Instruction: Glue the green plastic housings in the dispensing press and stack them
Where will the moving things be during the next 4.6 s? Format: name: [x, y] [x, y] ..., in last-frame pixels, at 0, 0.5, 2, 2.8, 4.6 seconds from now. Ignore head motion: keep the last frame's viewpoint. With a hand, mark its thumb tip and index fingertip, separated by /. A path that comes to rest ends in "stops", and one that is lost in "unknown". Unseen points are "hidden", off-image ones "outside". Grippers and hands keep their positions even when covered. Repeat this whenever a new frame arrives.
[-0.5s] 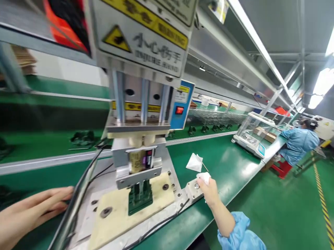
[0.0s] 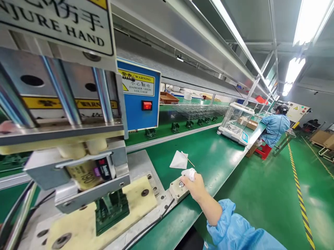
white wiping cloth: [189, 174] [190, 154] [176, 166] [179, 159] [199, 228]
green plastic housing: [112, 211] [112, 211] [112, 211] [114, 211] outside
right hand: [180, 178]/[180, 175] [183, 154]/[183, 159] [175, 153]/[176, 154] [173, 149]/[177, 150] [191, 244]/[192, 245]

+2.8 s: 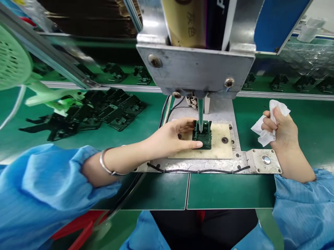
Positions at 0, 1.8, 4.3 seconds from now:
white wiping cloth: [271, 122] [290, 240] [282, 135]
green plastic housing: [202, 135] outside hidden
right hand: [271, 104]/[274, 109] [268, 240]/[266, 237] [276, 139]/[268, 135]

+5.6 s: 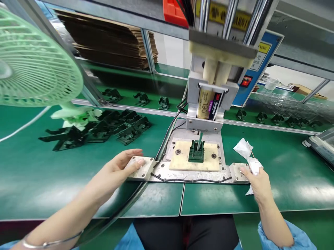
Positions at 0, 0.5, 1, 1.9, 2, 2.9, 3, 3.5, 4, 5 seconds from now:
white wiping cloth: [254, 167] [214, 231] [216, 227] [264, 195] [271, 169] [260, 162] [259, 161] [256, 163] [256, 164] [263, 170]
green plastic housing: [197, 152] [197, 152] [197, 152] [197, 152] [197, 152] [197, 152] [197, 152] [197, 152] [197, 152] [190, 186]
left hand: [142, 162]/[141, 155] outside/[207, 240] outside [192, 210]/[200, 208] [167, 175]/[171, 173] [150, 152]/[147, 154] [149, 151]/[146, 154] [150, 151]/[146, 154] [148, 148]/[145, 145] [196, 193]/[194, 176]
right hand: [240, 168]/[246, 167] outside/[193, 218] outside/[204, 205] [246, 185]/[250, 180] [252, 166]/[258, 165] [248, 160]/[253, 155] [248, 160]/[253, 156] [247, 160]/[248, 163] [247, 161]/[248, 162] [255, 165]/[255, 163]

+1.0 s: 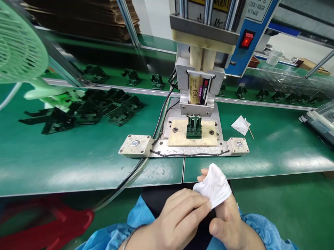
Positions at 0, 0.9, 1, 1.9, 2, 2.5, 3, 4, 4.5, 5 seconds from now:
white wiping cloth: [214, 186] [258, 159] [266, 139] [256, 135] [255, 135] [252, 137] [252, 137] [259, 142] [236, 204] [219, 205]
green plastic housing: [194, 128] [194, 128] [194, 128] [194, 128] [194, 128] [194, 128] [194, 128] [187, 156] [200, 196] [196, 201]
left hand: [203, 218]/[210, 207] [191, 175]/[198, 173] [164, 148]/[167, 145] [144, 129]/[142, 132] [144, 128]/[141, 131] [144, 127]/[141, 131] [141, 124]/[137, 121] [194, 161]/[191, 148] [196, 220]/[208, 170] [196, 234]/[207, 174]
right hand: [212, 234]/[202, 170] [242, 152]/[246, 148] [248, 138]/[254, 137] [245, 134]/[250, 130] [245, 134]/[249, 131] [244, 134]/[244, 137] [243, 135]/[244, 137] [251, 138]/[251, 137] [223, 205]/[215, 200] [209, 217]/[212, 216]

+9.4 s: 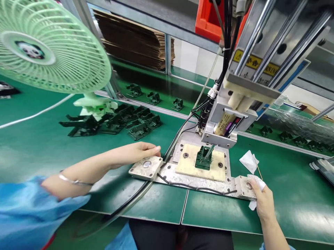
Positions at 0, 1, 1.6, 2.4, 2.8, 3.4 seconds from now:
left hand: [165, 154]/[160, 160] [172, 146]/[163, 150] stops

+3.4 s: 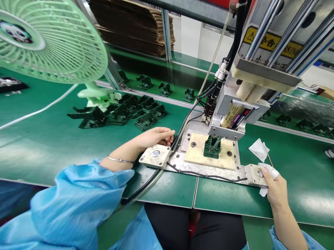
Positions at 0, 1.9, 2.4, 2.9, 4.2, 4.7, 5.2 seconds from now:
white wiping cloth: [269, 174] outside outside outside [269, 177] stops
green plastic housing: [212, 147] outside outside [216, 229] hidden hidden hidden
left hand: [178, 132]/[171, 140] [222, 220]/[209, 247] [227, 240]/outside outside/[215, 207] unknown
right hand: [261, 168]/[259, 166] outside outside [229, 248]/outside [261, 173]/[257, 173] stops

